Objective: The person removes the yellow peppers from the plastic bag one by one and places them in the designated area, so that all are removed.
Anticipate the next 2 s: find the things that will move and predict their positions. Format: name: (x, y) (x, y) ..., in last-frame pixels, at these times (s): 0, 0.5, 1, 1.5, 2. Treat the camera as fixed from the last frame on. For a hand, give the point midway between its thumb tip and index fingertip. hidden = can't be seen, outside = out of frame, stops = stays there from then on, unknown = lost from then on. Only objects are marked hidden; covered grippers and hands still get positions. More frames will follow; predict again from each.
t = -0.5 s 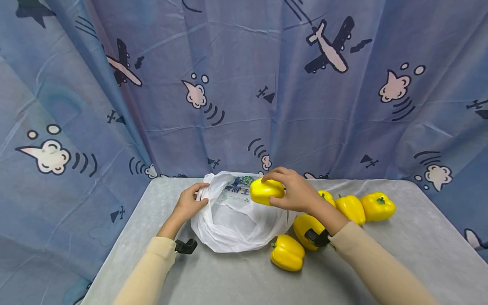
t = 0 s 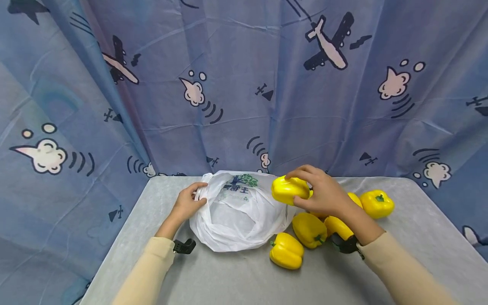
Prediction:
yellow bell pepper: (291, 191) (316, 202) (351, 207) (382, 221) (386, 228)
right hand: (298, 188) (323, 200) (357, 205) (387, 218) (391, 225)

